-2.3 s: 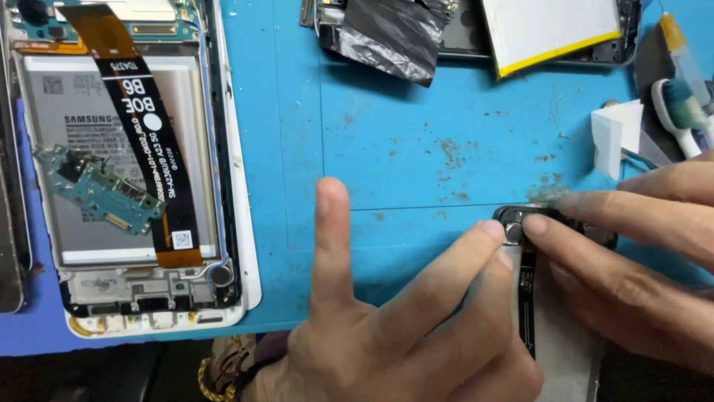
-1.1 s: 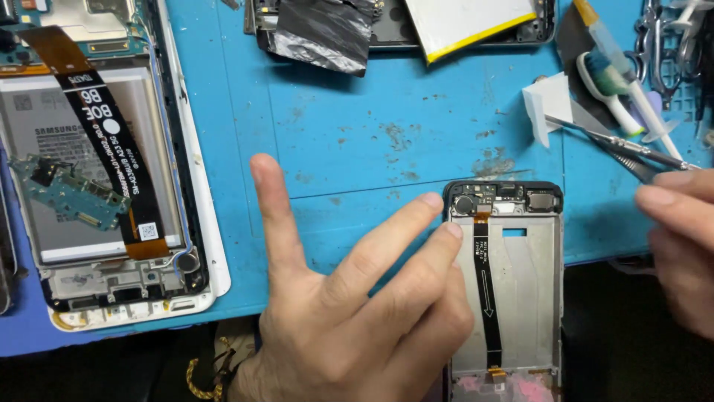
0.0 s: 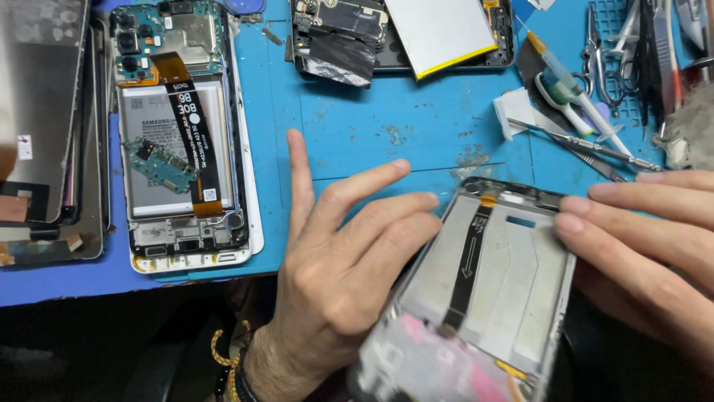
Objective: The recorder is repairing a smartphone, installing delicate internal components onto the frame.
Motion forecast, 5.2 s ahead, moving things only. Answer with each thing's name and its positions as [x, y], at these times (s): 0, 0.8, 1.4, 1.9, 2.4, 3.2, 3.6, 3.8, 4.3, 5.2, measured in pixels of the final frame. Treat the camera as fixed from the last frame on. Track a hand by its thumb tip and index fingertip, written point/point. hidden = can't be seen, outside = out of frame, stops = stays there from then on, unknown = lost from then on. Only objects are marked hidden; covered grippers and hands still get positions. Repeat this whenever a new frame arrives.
smartphone frame with black flex cable: [477, 296] [461, 225] [456, 224] [467, 226] [467, 231] [463, 237] [462, 236] [464, 233] [468, 235] [452, 238]
thin metal blade pry tool: [585, 144] [585, 144] [618, 167] [651, 190] [648, 209] [638, 220] [633, 226] [631, 228] [657, 201] [624, 238]
left hand: [441, 241]/[441, 226] [466, 270]/[478, 256] [465, 262]/[472, 263] [475, 259]/[478, 253] [476, 270]/[475, 259] [474, 277]/[482, 277] [474, 273]/[480, 271] [483, 281]/[492, 268] [525, 320]/[522, 202] [505, 234]/[518, 196]
right hand: [566, 286]/[561, 234] [589, 265]/[605, 210] unknown

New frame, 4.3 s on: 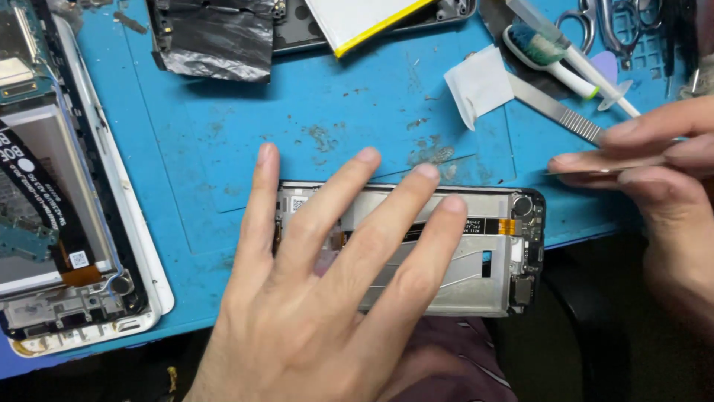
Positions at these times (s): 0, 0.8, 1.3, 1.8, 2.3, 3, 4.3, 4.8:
smartphone frame with black flex cable: [407, 248] [386, 254] [388, 255] [379, 258] stops
thin metal blade pry tool: [658, 169] [612, 215] [591, 207] [587, 211] [604, 199] [602, 198] [588, 204] [581, 199]
left hand: [481, 345]/[465, 206] [450, 244]/[462, 198] [447, 237]/[454, 214] [453, 234]/[450, 204] [459, 239]/[462, 206] [460, 247]/[454, 208] [483, 326]/[453, 217] [465, 338]/[446, 190]
right hand: [656, 161]/[577, 174] [595, 259]/[626, 195] [601, 213]/[619, 195] [588, 218]/[619, 199] [588, 200]/[557, 184] [575, 195]/[547, 191] [572, 198]/[583, 176] [542, 195]/[572, 177]

